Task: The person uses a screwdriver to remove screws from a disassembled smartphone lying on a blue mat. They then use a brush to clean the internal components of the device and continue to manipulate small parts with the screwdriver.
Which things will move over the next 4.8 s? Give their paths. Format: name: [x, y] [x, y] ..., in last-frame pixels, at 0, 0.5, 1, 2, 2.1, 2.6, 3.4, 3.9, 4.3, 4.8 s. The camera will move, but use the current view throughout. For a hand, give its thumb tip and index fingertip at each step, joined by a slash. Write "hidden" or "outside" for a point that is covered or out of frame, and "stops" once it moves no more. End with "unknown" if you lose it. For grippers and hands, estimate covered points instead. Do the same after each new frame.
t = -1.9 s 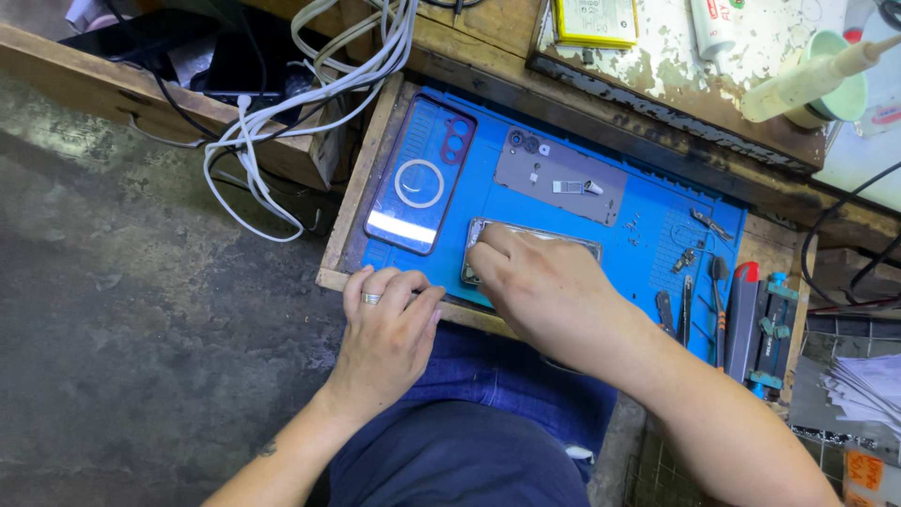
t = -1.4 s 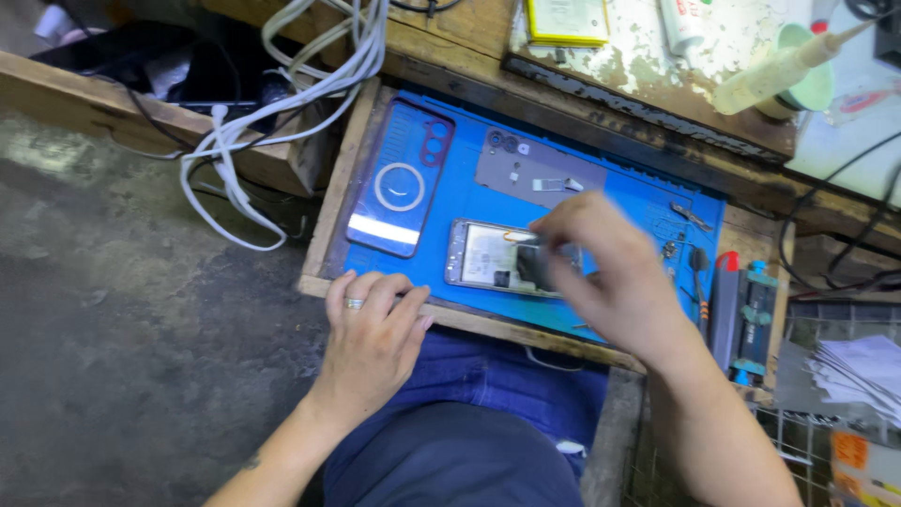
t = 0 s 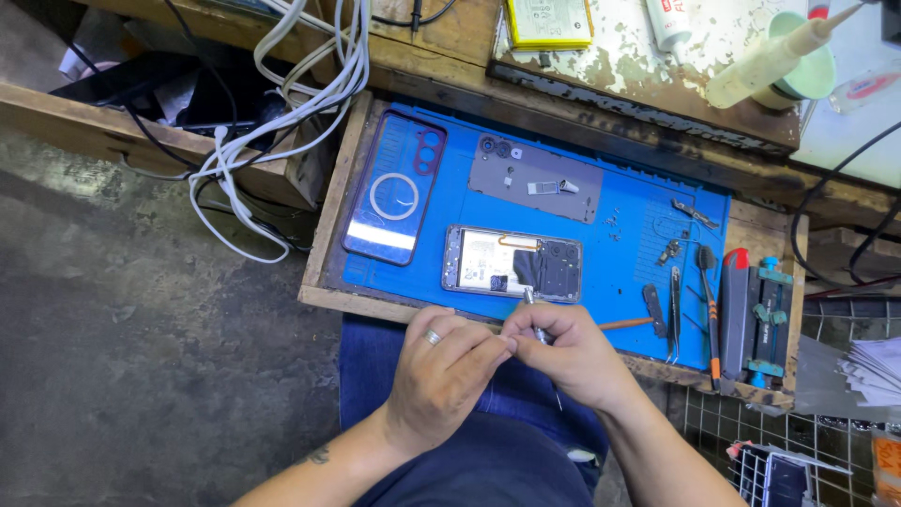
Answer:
silver precision screwdriver: [541, 338] [537, 340] [539, 309] [523, 272] [517, 264] [486, 258] hidden hidden hidden hidden
left hand: [505, 353]/[510, 339] [492, 337]/[490, 330] [458, 320]/[472, 323] [453, 290]/[467, 300] [458, 293]/[466, 301] [440, 297]/[461, 266] [432, 297]/[446, 263] [440, 317]/[445, 284] stops
right hand: [507, 344]/[505, 345] [504, 332]/[496, 335] [525, 326]/[589, 259] [505, 296]/[545, 224] [501, 289]/[540, 218] [478, 272]/[494, 228] [473, 275]/[486, 265] [476, 274]/[478, 257] [461, 276]/[461, 259] [473, 272]/[471, 255]

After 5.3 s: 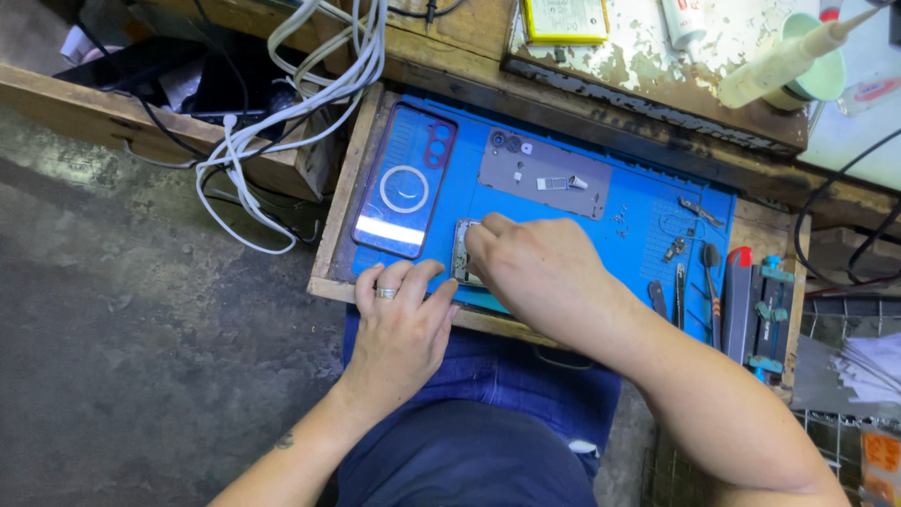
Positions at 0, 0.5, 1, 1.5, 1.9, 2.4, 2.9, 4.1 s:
silver precision screwdriver: hidden [604, 220] [757, 287] [742, 294] [763, 295] [735, 280] [718, 276] [609, 228]
left hand: [452, 313]/[454, 282] [456, 306]/[458, 276] [599, 263]/[606, 249] [641, 238]/[629, 242] [662, 228]/[651, 227] [625, 245]/[627, 259] [610, 245]/[615, 258] [534, 249]/[565, 237]
right hand: [476, 263]/[488, 253] [605, 230]/[612, 218] [739, 286]/[812, 274] [720, 295]/[785, 285] [743, 291]/[820, 284] [711, 280]/[805, 276] [688, 277]/[787, 266] [592, 235]/[626, 199]

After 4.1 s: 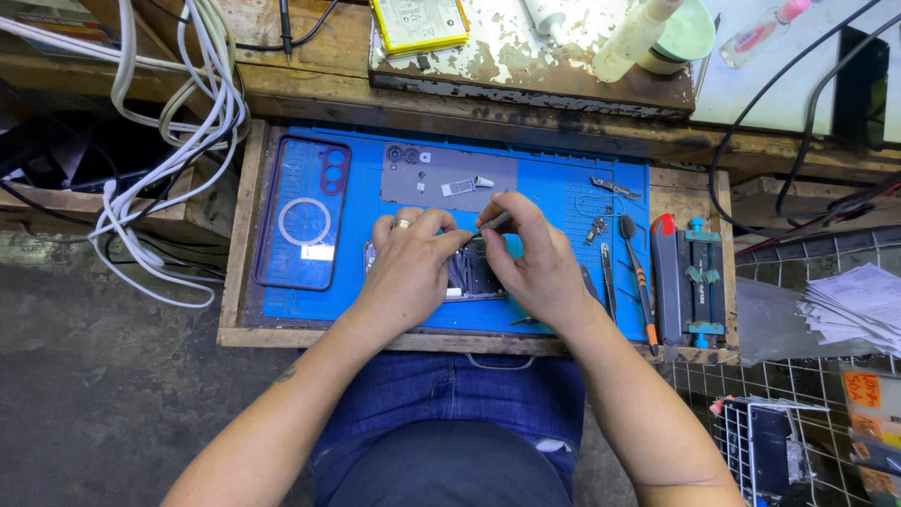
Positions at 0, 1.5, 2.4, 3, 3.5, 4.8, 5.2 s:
silver precision screwdriver: [494, 224] hidden hidden [594, 227] [644, 261] [611, 265] [616, 267]
left hand: [440, 257]/[468, 239] [446, 312]/[449, 231] [452, 313]/[461, 240] [461, 307]/[459, 228] [533, 225]/[525, 230] [553, 219]/[541, 222] [557, 218]/[551, 214]
right hand: [485, 234]/[498, 193] [481, 234]/[484, 225] [476, 236]/[481, 220] [592, 232]/[603, 223] [643, 263]/[654, 260] [612, 271]/[623, 266] [614, 272]/[625, 267]

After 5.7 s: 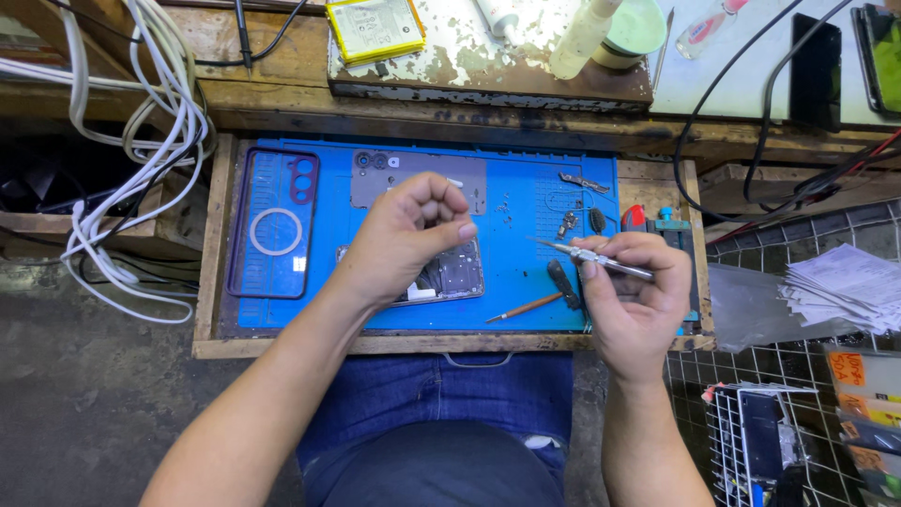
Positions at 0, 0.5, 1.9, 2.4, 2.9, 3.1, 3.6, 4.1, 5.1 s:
silver precision screwdriver: [594, 259] [536, 289] [505, 261] [475, 255] [466, 258] [465, 260] [462, 258] [458, 257] [465, 276]
left hand: [472, 230]/[463, 212] [443, 281]/[437, 271] [446, 288]/[446, 268] [437, 280]/[447, 250] [428, 286]/[439, 250] [430, 289]/[436, 251] [425, 301]/[420, 252] [425, 297]/[420, 272] [433, 307]/[427, 270]
right hand: [588, 264]/[622, 255] [523, 301]/[581, 263] [496, 276]/[523, 226] [471, 267]/[473, 230] [462, 269]/[462, 240] [462, 271]/[460, 243] [453, 278]/[451, 261] [466, 268]/[463, 249] [475, 283]/[484, 274]

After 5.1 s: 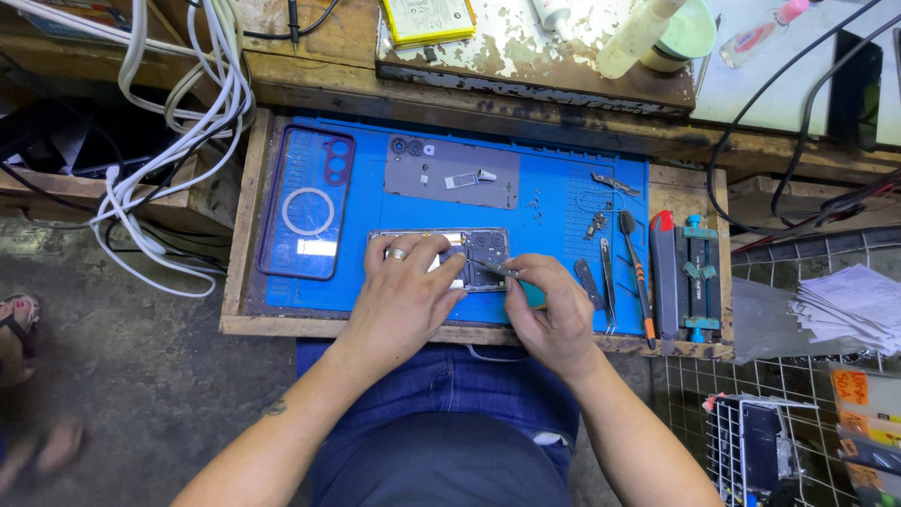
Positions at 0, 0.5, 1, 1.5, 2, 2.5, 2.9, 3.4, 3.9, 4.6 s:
silver precision screwdriver: [500, 270] [503, 272] [503, 274] [505, 274] [506, 274] [506, 274] [509, 274] [501, 273] [468, 251] [462, 247]
right hand: [508, 278]/[521, 270] [508, 281]/[523, 271] [512, 282]/[527, 275] [512, 282]/[527, 275] [512, 283]/[527, 273] [513, 282]/[528, 274] [514, 281]/[531, 271] [507, 281]/[519, 272] [474, 260]/[499, 259] [472, 251]/[497, 248]

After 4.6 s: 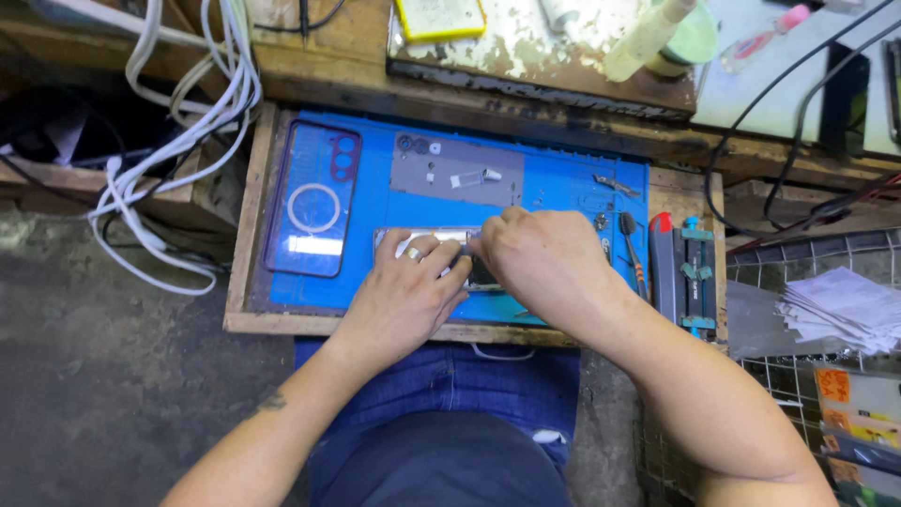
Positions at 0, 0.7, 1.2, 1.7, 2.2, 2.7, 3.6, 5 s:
silver precision screwdriver: [472, 246] hidden hidden [628, 238] [670, 281] [663, 286] [567, 277] [505, 284]
left hand: [464, 301]/[466, 266] [465, 300]/[468, 262] [465, 300]/[467, 263] [475, 310]/[469, 261] [548, 236]/[543, 238] [566, 227]/[560, 222] [492, 291]/[488, 287] [464, 301]/[471, 278]
right hand: [481, 250]/[505, 248] [493, 264]/[501, 248] [494, 258]/[499, 242] [623, 241]/[639, 230] [655, 283]/[706, 267] [648, 286]/[706, 269] [553, 289]/[618, 250] [500, 294]/[509, 269]

